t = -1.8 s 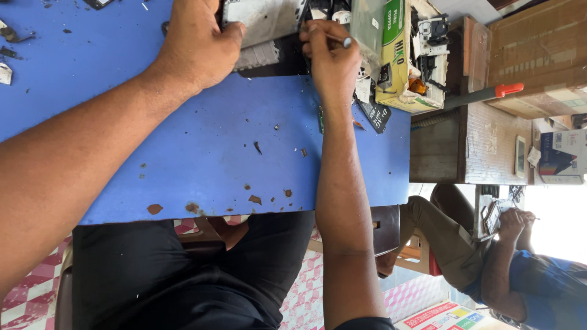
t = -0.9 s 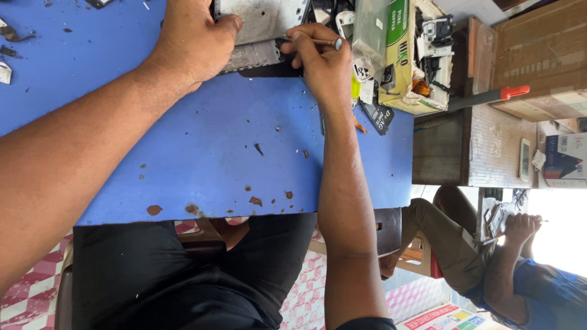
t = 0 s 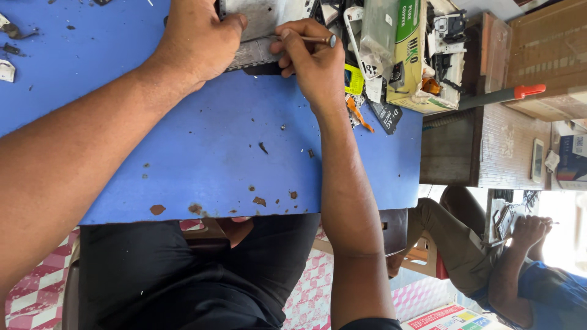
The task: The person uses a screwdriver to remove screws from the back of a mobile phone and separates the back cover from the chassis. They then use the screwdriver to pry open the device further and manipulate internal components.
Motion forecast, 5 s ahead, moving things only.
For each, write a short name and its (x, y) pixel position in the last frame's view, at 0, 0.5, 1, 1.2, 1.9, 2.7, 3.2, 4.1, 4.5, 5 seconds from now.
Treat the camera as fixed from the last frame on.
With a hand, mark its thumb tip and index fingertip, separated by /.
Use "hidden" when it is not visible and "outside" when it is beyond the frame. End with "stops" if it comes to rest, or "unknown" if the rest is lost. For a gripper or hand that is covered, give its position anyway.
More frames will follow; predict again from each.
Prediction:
silver phone chassis with display: (266, 11) (267, 11) (266, 13) (268, 10) (269, 9) (268, 11) (266, 13) (277, 4) outside outside
copper precision screwdriver: (305, 39) (301, 39) (301, 39) (296, 38) (289, 39) (286, 41) (293, 37) (297, 46) (295, 50) (302, 51)
left hand: (243, 16)/(243, 4) (242, 19)/(242, 6) (242, 22)/(242, 7) (240, 21)/(240, 8) (242, 17)/(244, 4) (241, 18)/(238, 11) (244, 22)/(243, 11) (268, 6)/(266, 7) outside outside
right hand: (285, 30)/(277, 30) (283, 33)/(273, 33) (283, 32)/(273, 32) (282, 32)/(272, 32) (275, 31)/(264, 34) (272, 30)/(259, 34) (271, 28)/(266, 45) (274, 35)/(271, 32) (275, 35)/(270, 25) (279, 35)/(272, 21)

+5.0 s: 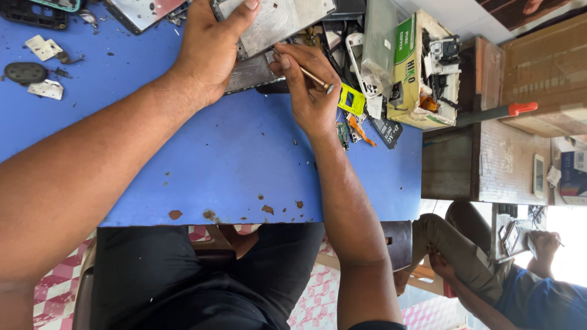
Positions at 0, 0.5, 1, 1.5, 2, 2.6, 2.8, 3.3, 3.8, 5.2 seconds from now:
silver phone chassis with display: (277, 18) (271, 21) (276, 36) (263, 59) (264, 67) (266, 73) (289, 77) (295, 89) (292, 96) (278, 42)
copper precision screwdriver: (306, 72) (303, 77) (311, 73) (299, 82) (297, 80) (296, 82) (325, 70) (341, 68) (334, 113) (332, 65)
left hand: (252, 1)/outside (245, 5)/outside (254, 16)/(261, 5) (248, 3)/(271, 35) (255, 14)/(272, 40) (263, 17)/(281, 51) (286, 36)/(303, 32) (300, 100)/(305, 10) (297, 104)/(314, 29) (278, 51)/(271, 4)
right hand: (286, 59)/(280, 46) (284, 65)/(280, 50) (305, 65)/(291, 58) (282, 80)/(268, 76) (286, 78)/(270, 73) (293, 76)/(276, 74) (337, 62)/(313, 59) (345, 63)/(332, 47) (316, 84)/(314, 64) (314, 60)/(314, 34)

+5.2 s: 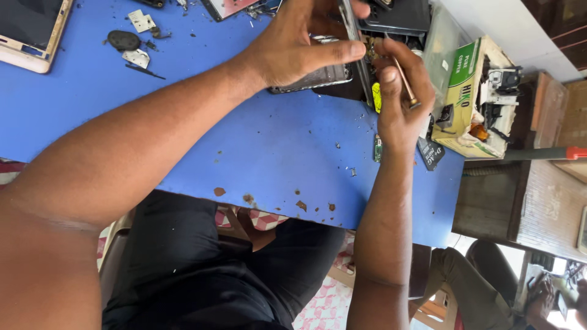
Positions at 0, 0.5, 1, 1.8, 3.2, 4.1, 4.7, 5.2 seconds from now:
silver phone chassis with display: (356, 46) (353, 47) (335, 52) (313, 67) (320, 71) (331, 23) (354, 74) (350, 75)
copper precision screwdriver: (403, 77) (402, 78) (386, 100) (370, 86) (403, 84) (329, 96) stops
left hand: (354, 55)/(357, 7) (335, 45)/(342, 22) (159, 82)/(155, 74) (314, 3)/(319, 3) (296, 93)/(326, 29) (303, 55)/outside (341, 80)/(355, 52) (340, 79)/(356, 50)
right hand: (386, 70)/(390, 44) (350, 87)/(390, 38) (348, 89)/(373, 55) (326, 102)/(348, 50) (366, 63)/(372, 64) (355, 79)/(355, 68) (364, 69)/(370, 55) (359, 65)/(366, 57)

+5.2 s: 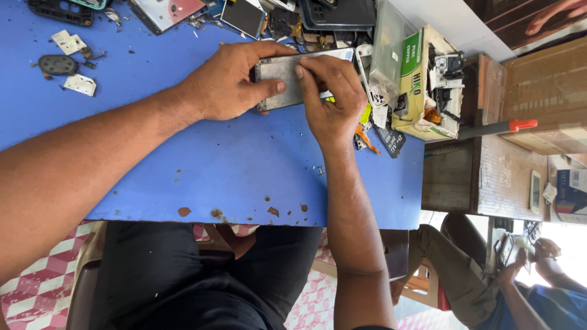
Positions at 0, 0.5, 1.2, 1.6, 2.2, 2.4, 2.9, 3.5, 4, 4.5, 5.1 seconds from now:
silver phone chassis with display: (295, 79) (302, 82) (305, 83) (301, 82) (283, 66) (283, 72) (270, 86) outside (268, 8) (276, 50) (278, 55)
copper precision screwdriver: (263, 112) hidden hidden hidden hidden hidden hidden (211, 104) (320, 92) (299, 76) (296, 75)
gray phone frame with black rim and cutout: (256, 97) (256, 97) (256, 97) hidden hidden hidden hidden (247, 73) (246, 108) stops
left hand: (286, 84)/(298, 54) (286, 93)/(297, 60) (283, 95)/(297, 65) (286, 93)/(294, 62) (277, 79)/(279, 45) (278, 77)/(274, 51) (273, 73)/(275, 61) outside (240, 10)/outside (254, 37)/(272, 25) (255, 41)/(270, 28)
right hand: (302, 69)/(307, 60) (302, 72)/(306, 68) (288, 76)/(291, 71) (332, 61)/(332, 63) (281, 77)/(284, 50) (287, 75)/(282, 53) (283, 76)/(279, 64) (249, 108)/(229, 95) (314, 84)/(329, 82) (303, 74)/(299, 59) (299, 73)/(296, 53)

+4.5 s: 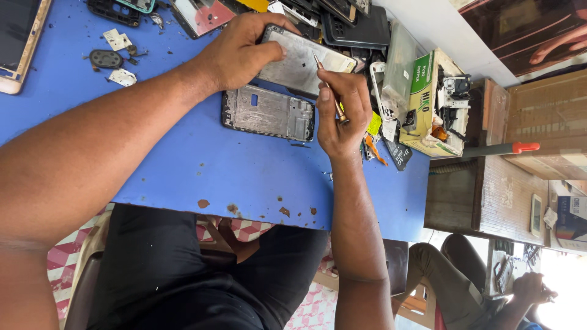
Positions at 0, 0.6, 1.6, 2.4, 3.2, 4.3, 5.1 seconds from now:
silver phone chassis with display: (303, 64) (304, 69) (297, 47) (300, 50) (304, 62) (318, 65) (320, 64)
copper precision screwdriver: (330, 90) (327, 91) (329, 103) (316, 109) (329, 89) (354, 91) (305, 96)
left hand: (283, 51)/(301, 42) (284, 55)/(298, 44) (275, 34)/(285, 27) (278, 37)/(287, 29) (285, 54)/(297, 41) (287, 83)/(302, 57) (292, 49)/(284, 59)
right hand: (326, 88)/(325, 74) (324, 87)/(322, 68) (360, 98)/(320, 91) (345, 107)/(304, 102) (328, 87)/(321, 74) (344, 71)/(340, 55) (295, 85)/(296, 63)

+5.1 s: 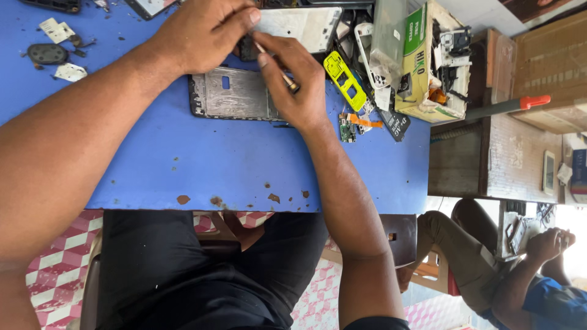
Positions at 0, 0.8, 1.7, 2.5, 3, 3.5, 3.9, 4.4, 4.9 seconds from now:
silver phone chassis with display: (292, 29) (279, 16) (266, 32) (268, 40) (268, 40) (266, 40) (266, 40) (269, 40) (265, 33)
copper precision screwdriver: (277, 67) (272, 72) (335, 43) (290, 50) (288, 49) (286, 47) (287, 47) (294, 48) (331, 43)
left hand: (257, 15)/(251, 29) (248, 6)/(243, 11) (232, 21)/(221, 18) (257, 39)/(254, 9) (256, 40)/(252, 12) (254, 39)/(253, 9) (255, 40)/(257, 8) (255, 39)/(251, 14) (245, 34)/(226, 27)
right hand: (264, 56)/(261, 31) (262, 67)/(255, 47) (330, 31)/(330, 15) (278, 46)/(280, 19) (276, 44)/(278, 18) (275, 44)/(276, 18) (275, 43)/(276, 18) (285, 41)/(285, 21) (324, 27)/(324, 9)

